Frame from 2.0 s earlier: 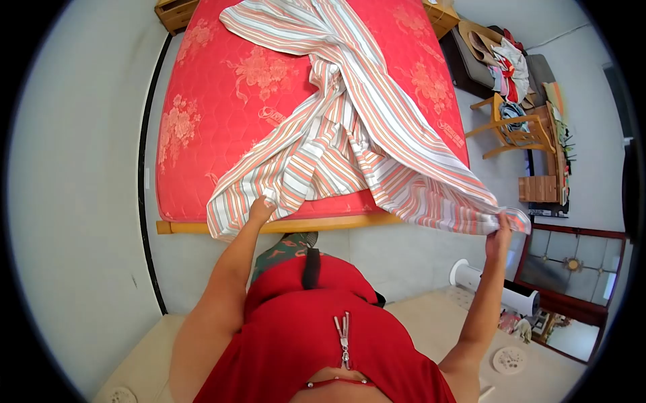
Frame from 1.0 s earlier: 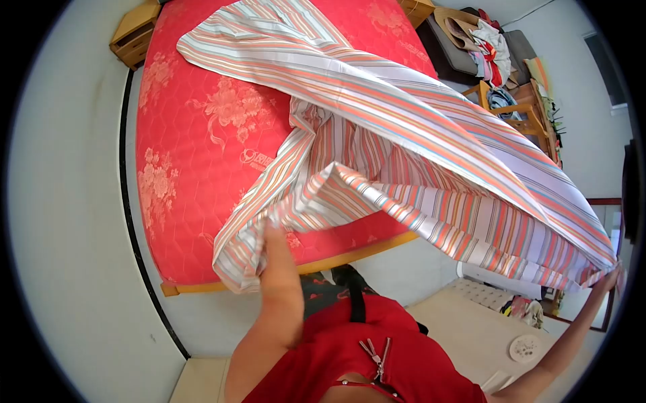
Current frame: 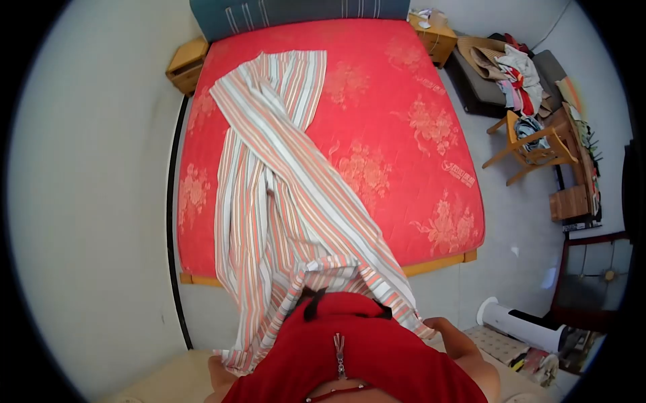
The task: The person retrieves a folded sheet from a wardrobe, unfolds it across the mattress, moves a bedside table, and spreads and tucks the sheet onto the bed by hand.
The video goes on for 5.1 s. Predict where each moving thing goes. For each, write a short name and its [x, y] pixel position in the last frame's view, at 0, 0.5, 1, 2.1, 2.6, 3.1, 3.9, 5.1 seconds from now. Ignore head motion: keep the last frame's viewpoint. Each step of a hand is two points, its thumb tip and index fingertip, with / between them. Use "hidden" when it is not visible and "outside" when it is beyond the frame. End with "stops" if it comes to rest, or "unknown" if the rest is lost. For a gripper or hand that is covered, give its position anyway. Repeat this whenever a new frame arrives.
striped bed sheet: [288, 196] [222, 17] outside [318, 182] [315, 202] [319, 211] [318, 201] [375, 214]

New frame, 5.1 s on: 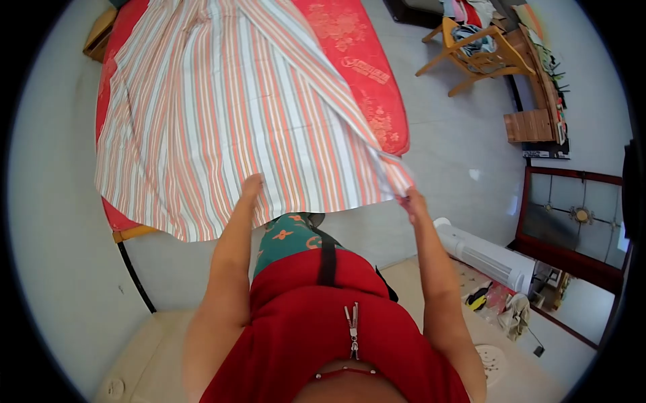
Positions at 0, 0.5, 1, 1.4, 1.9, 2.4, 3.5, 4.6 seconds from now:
striped bed sheet: [232, 116] [250, 81] [302, 71] [341, 75] [344, 55] [286, 54] [236, 1] outside
left hand: [259, 175]/[260, 175] [349, 111]/[349, 114] [364, 107]/[354, 101] [424, 123]/[416, 118] [439, 127]/[432, 122] [418, 140]/[413, 138] [304, 4]/[286, 11] outside
right hand: [408, 189]/[403, 189] [410, 203]/[405, 207] [430, 189]/[427, 191] [481, 183]/[477, 183] [470, 121]/[462, 120] [461, 71]/[458, 72] outside outside

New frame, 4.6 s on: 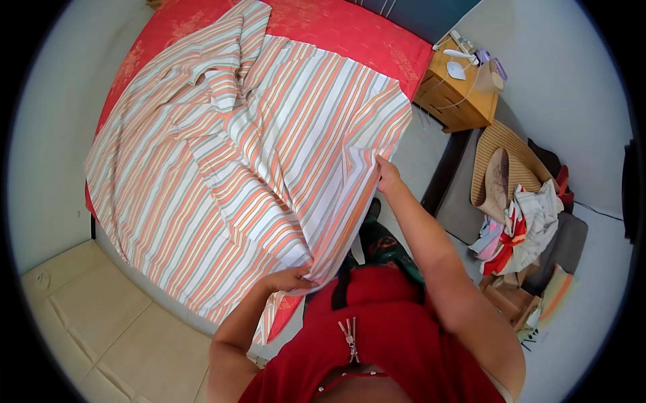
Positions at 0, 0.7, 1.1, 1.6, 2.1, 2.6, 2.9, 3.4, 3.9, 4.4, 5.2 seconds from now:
striped bed sheet: [232, 161] [288, 136] [354, 100] [399, 98] [443, 96] [368, 126] [306, 146] [260, 163] [296, 171] [341, 83] [341, 48]
left hand: [314, 287]/[318, 281] [309, 278]/[301, 264] [437, 154]/[435, 128] [454, 183]/[463, 162] [476, 110]/[481, 77] [316, 173]/[317, 157] [239, 223]/[228, 213] [142, 282]/[133, 280] [257, 137]/[252, 136] [279, 22]/[280, 29] [352, 52]/[342, 37]
right hand: [375, 154]/[369, 156] [433, 144]/[430, 141] [445, 141]/[439, 141] [494, 97]/[482, 88] [514, 118]/[499, 110] [542, 157]/[535, 152] [486, 172]/[474, 175] [437, 189]/[422, 193] [468, 147]/[465, 151] [465, 91]/[461, 91] [426, 68]/[431, 57]

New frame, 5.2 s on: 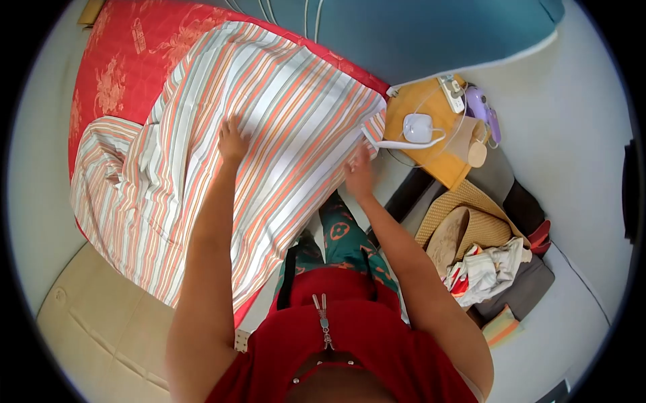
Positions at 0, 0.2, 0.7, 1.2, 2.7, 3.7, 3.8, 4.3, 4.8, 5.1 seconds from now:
striped bed sheet: [217, 161] [216, 154] [218, 153] [226, 149] [234, 160] [234, 160] [234, 160] [209, 286] [214, 287] [191, 177]
left hand: [248, 134]/[233, 115] [248, 188]/[233, 171] [246, 182]/[243, 179] [241, 158]/[239, 161] [251, 324]/[247, 320] [253, 342]/[250, 338] [247, 339]/[243, 336] [227, 329]/[223, 324] [239, 335]/[240, 333] [254, 343]/[255, 342]
right hand: [346, 163]/[360, 142] [327, 151]/[331, 129] [337, 94]/[348, 75] [351, 70]/[362, 70] [306, 286]/[305, 277] [294, 305]/[294, 297] [284, 307]/[281, 300] [249, 300]/[250, 296] [262, 303]/[264, 300] [263, 315]/[263, 310]

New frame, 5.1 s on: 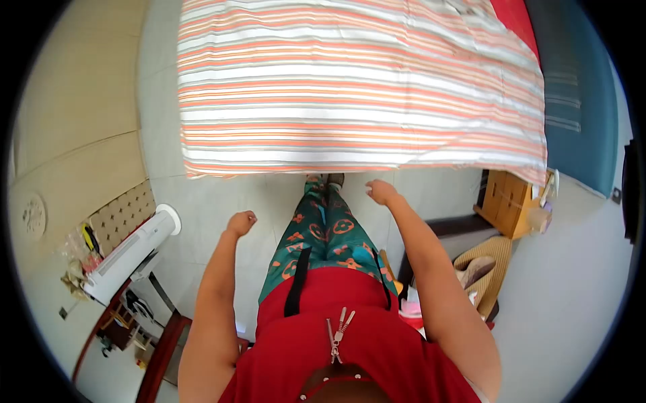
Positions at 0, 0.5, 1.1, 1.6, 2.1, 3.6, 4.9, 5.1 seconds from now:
striped bed sheet: [353, 86] [353, 86] [353, 86] [353, 86] [353, 86] [353, 86] outside hidden
left hand: [255, 220]/[253, 220] [231, 267]/[231, 265] [162, 273]/[164, 271] [141, 245]/[143, 242] [104, 189]/[106, 188] outside unknown
right hand: [367, 193]/[367, 187] [341, 195]/[342, 186] [184, 203]/[187, 195] [164, 153]/[170, 149] [102, 107]/[106, 102] outside outside outside

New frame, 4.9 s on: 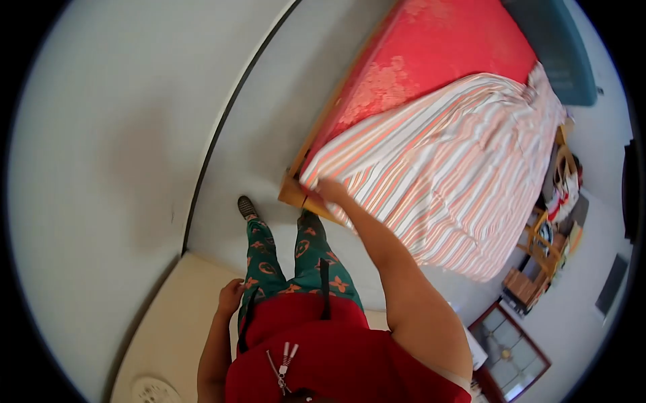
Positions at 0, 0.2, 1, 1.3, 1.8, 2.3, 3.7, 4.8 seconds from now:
striped bed sheet: [454, 171] [461, 194] [479, 187] [485, 161] [490, 131] [501, 118] [517, 58] [514, 36]
left hand: [243, 286]/[242, 281] [215, 267]/[215, 263] [195, 175]/[197, 169] [194, 136]/[193, 135] [280, 57]/[279, 59] outside outside outside
right hand: [315, 189]/[320, 186] [306, 233]/[306, 228] [364, 164]/[379, 162] [406, 135]/[417, 142] [395, 84]/[398, 85] [385, 65]/[388, 68] [469, 17]/[468, 17] outside

